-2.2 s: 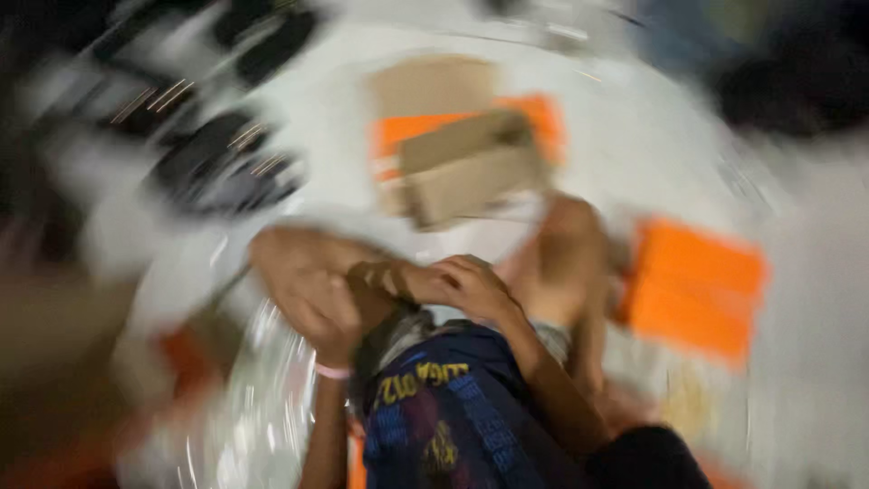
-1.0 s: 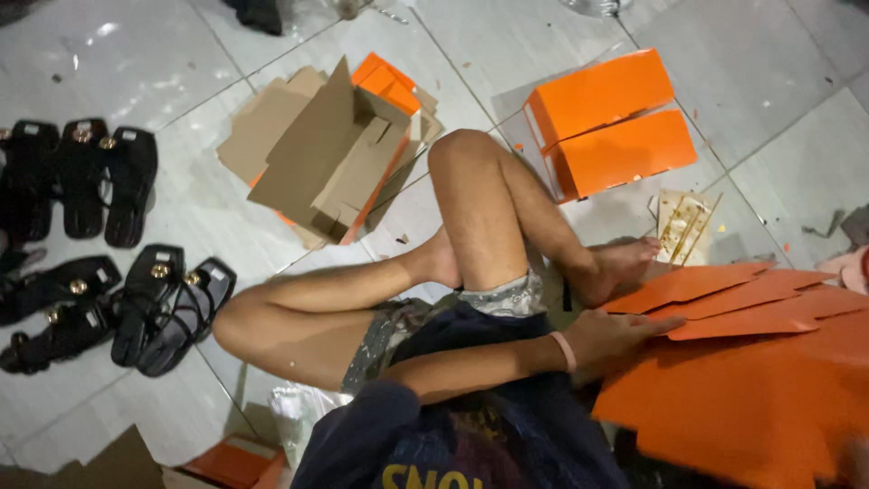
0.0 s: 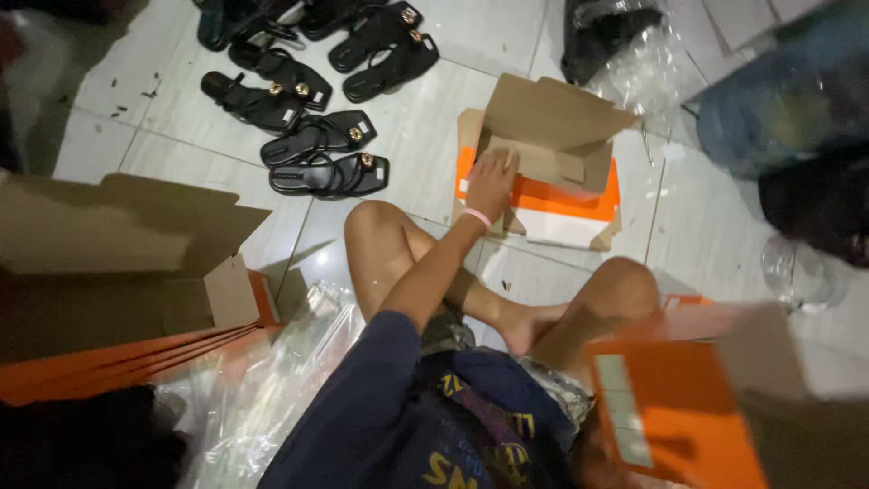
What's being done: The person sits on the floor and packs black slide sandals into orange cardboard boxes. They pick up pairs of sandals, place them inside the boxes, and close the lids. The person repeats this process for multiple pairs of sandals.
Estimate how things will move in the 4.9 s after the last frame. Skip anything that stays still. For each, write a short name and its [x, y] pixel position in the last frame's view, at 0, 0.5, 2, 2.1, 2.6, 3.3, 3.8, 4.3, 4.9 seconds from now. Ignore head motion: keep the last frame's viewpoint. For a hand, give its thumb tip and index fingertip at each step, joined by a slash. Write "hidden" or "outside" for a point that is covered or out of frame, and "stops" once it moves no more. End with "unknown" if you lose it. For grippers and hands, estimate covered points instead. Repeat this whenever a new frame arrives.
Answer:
orange cardboard shoe box: [706, 401] [585, 287] [517, 235] [520, 236] [517, 194] [519, 182] stops
orange cardboard shoe box: [546, 152] [529, 102] stops
black sandal with gold ornament: [251, 103] [251, 103] [251, 103] [251, 103] [251, 103] [251, 103] [251, 103] [252, 111] [395, 299]
black sandal with gold ornament: [282, 73] [282, 73] [282, 73] [282, 73] [282, 73] [282, 73] [282, 73] [244, 55] [456, 285]
left hand: [508, 182]/[515, 155] [488, 225]/[478, 202] [434, 150]/[449, 160] [450, 180]/[458, 172] [463, 146]/[462, 168] [333, 235]/[302, 229] [348, 237]/[316, 230] [352, 237]/[321, 232] [316, 249]/[308, 249]
right hand: [791, 402]/[748, 370] [709, 314]/[683, 306] [589, 258]/[597, 226] [587, 254]/[596, 228] [574, 241]/[581, 204] [398, 164]/[386, 147] [291, 98]/[243, 84] [287, 102]/[257, 83] [431, 327]/[418, 304]

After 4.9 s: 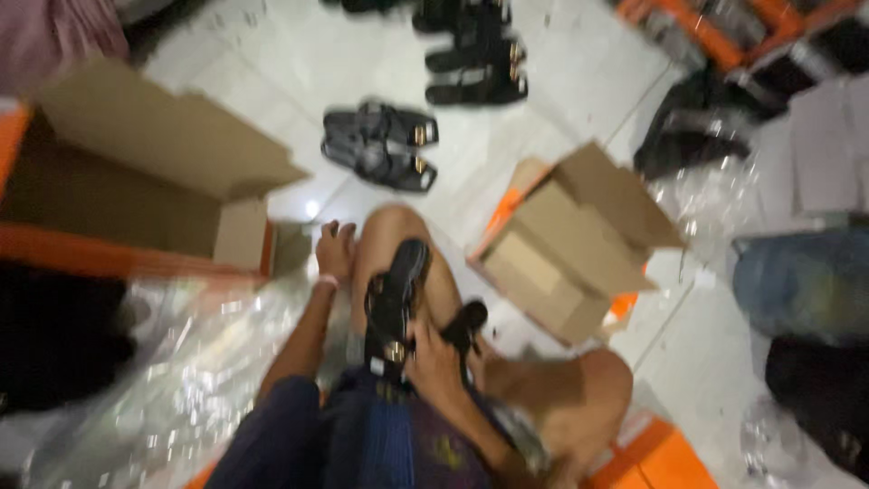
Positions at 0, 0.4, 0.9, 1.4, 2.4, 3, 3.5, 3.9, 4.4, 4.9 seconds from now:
black sandal with gold ornament: [394, 310] [395, 309] [431, 313] [452, 306] [467, 285] [476, 300] [485, 320] [485, 310] [474, 318] [467, 300]
black sandal with gold ornament: [462, 333] [416, 379] stops
left hand: [349, 224]/[342, 219] [371, 360]/[362, 325] [381, 329]/[396, 306] [401, 315]/[402, 282] [445, 290]/[451, 290] [466, 312]/[472, 322] [480, 334]/[486, 339] [473, 311]/[472, 318] [427, 331]/[431, 305] [440, 342]/[443, 317]
right hand: [412, 354]/[413, 327] [405, 357]/[413, 329] [468, 331]/[464, 322] [467, 317]/[460, 313] [465, 345]/[464, 339] [466, 334]/[468, 324] [472, 345]/[477, 336] [476, 338]/[483, 327] [520, 329]/[520, 323] [496, 340]/[497, 327]

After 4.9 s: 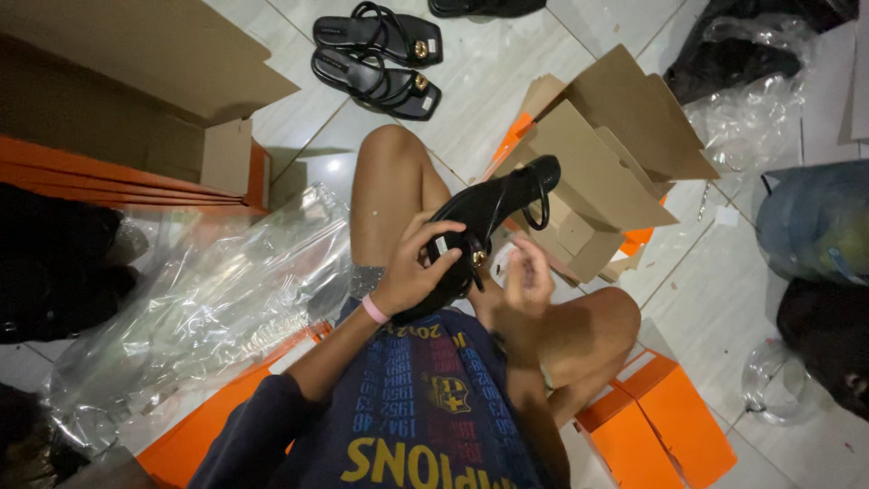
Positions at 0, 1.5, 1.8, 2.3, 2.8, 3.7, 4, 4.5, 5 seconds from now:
black sandal with gold ornament: [486, 211] [446, 180] [422, 197] [404, 198] stops
black sandal with gold ornament: [437, 295] [437, 295] [448, 274] [457, 262] [484, 250] [466, 217] [473, 223] [473, 246] [474, 270]
left hand: [457, 254]/[460, 228] [413, 224]/[418, 208] [380, 231]/[383, 210] [451, 255]/[451, 261] [479, 256]/[479, 267] [460, 214]/[467, 227] [483, 238]/[493, 248] [474, 220]/[479, 232] [483, 241]/[484, 256]
right hand: [514, 254]/[515, 241] [482, 195]/[468, 182] [492, 270]/[486, 258] [470, 277]/[462, 275] [478, 276]/[468, 278] [475, 279]/[476, 272] [485, 273]/[483, 276] [487, 281]/[487, 276] [486, 285]/[486, 279]

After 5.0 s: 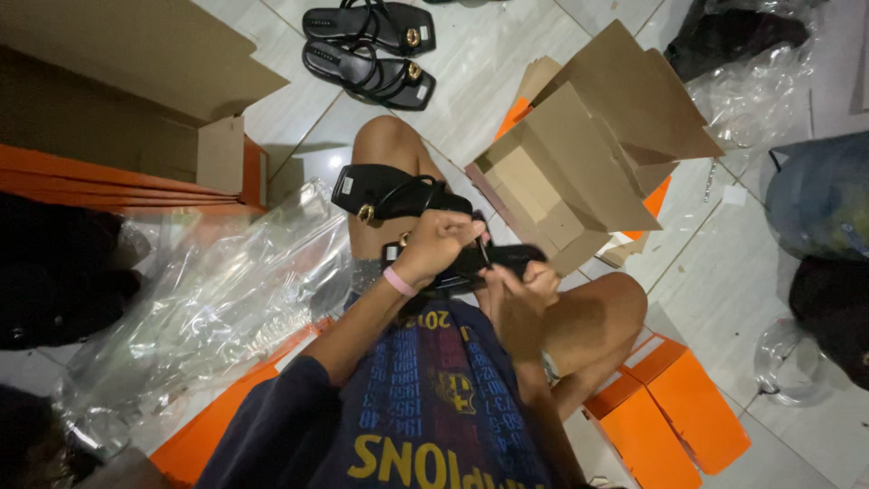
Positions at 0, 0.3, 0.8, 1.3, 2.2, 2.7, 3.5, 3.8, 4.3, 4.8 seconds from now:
black sandal with gold ornament: [472, 264] [477, 277] [483, 248] [496, 235] [491, 250] [499, 226] [502, 234] [504, 233] [512, 230] [516, 235]
left hand: [484, 235]/[486, 250] [479, 238]/[479, 235] [450, 240]/[433, 218] [477, 214]/[481, 200] [476, 219]/[485, 205] [477, 238]/[478, 226] [479, 273]/[476, 268] [485, 274]/[484, 269] [487, 265]/[486, 259] [479, 274]/[482, 265]
right hand: [489, 279]/[489, 272] [512, 283]/[513, 279] [491, 305]/[488, 293] [564, 325]/[568, 312] [496, 258]/[489, 246] [505, 249]/[498, 248] [532, 242]/[518, 243] [537, 239]/[521, 242] [504, 254]/[495, 254] [552, 242]/[538, 240]

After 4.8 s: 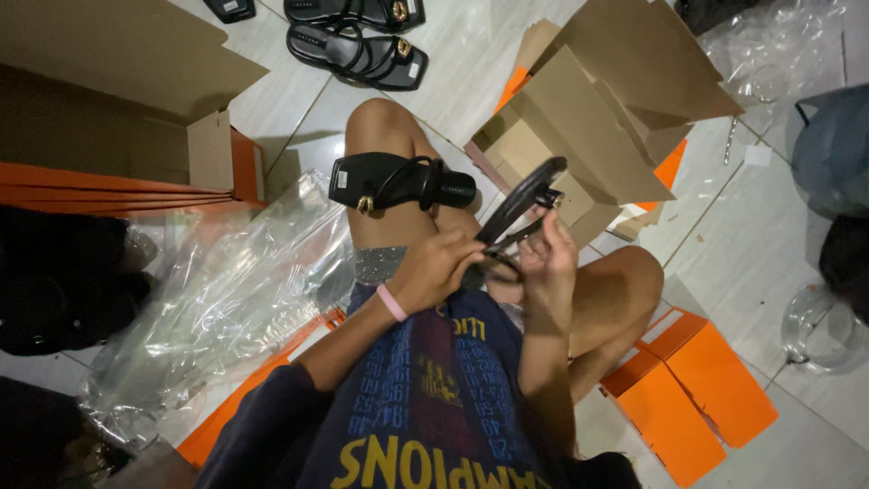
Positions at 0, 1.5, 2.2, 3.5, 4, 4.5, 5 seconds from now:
orange cardboard shoe box: [563, 156] [563, 156] [563, 156] [563, 156] [569, 176] [569, 180] [564, 182]
black sandal with gold ornament: [399, 183] [446, 194] [571, 185] [563, 189] [549, 181] [549, 181] hidden
black sandal with gold ornament: [513, 217] [547, 300] [590, 320] [587, 188] [580, 184] stops
left hand: [480, 260]/[482, 251] [413, 201]/[393, 166] [519, 164]/[529, 137] [543, 144]/[567, 138] [538, 146]/[559, 97] [509, 175]/[535, 128] [521, 181]/[531, 131]
right hand: [554, 220]/[540, 219] [571, 319]/[573, 303] [647, 363]/[615, 317] [653, 246]/[657, 235] [611, 244]/[645, 236] [614, 242]/[645, 205] [600, 224]/[638, 196]

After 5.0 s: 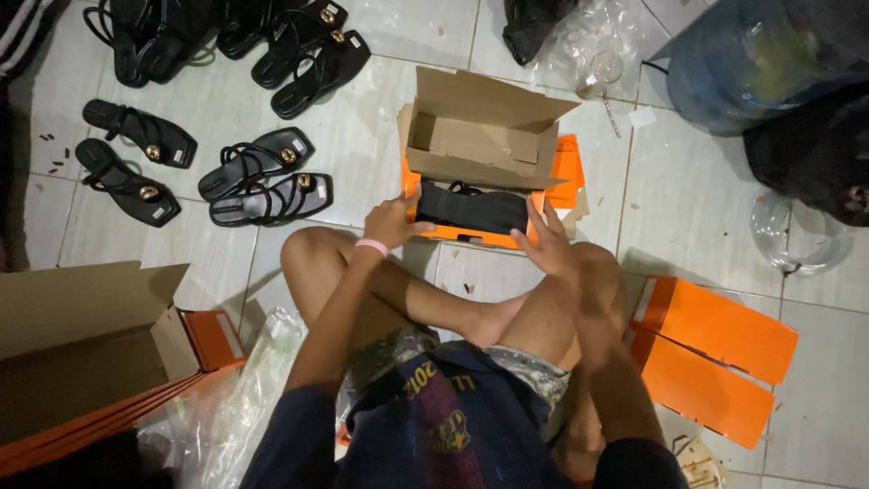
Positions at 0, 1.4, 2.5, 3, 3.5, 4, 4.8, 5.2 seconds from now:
orange cardboard shoe box: [472, 211] [455, 204] [453, 203] [452, 202] [443, 202] [454, 200] [748, 190] [741, 244]
left hand: [429, 231]/[416, 188] [422, 239]/[434, 223] [446, 244]/[441, 239] [433, 235]/[441, 223] [439, 238]/[443, 227] [442, 252]/[454, 241] [431, 265]/[426, 260] [429, 277]/[424, 270]
right hand: [511, 232]/[529, 195] [482, 248]/[467, 220] [457, 249]/[460, 242] [457, 238]/[466, 234] [452, 237]/[452, 228] [438, 244]/[440, 186] [729, 230]/[769, 157] [752, 256]/[795, 206]

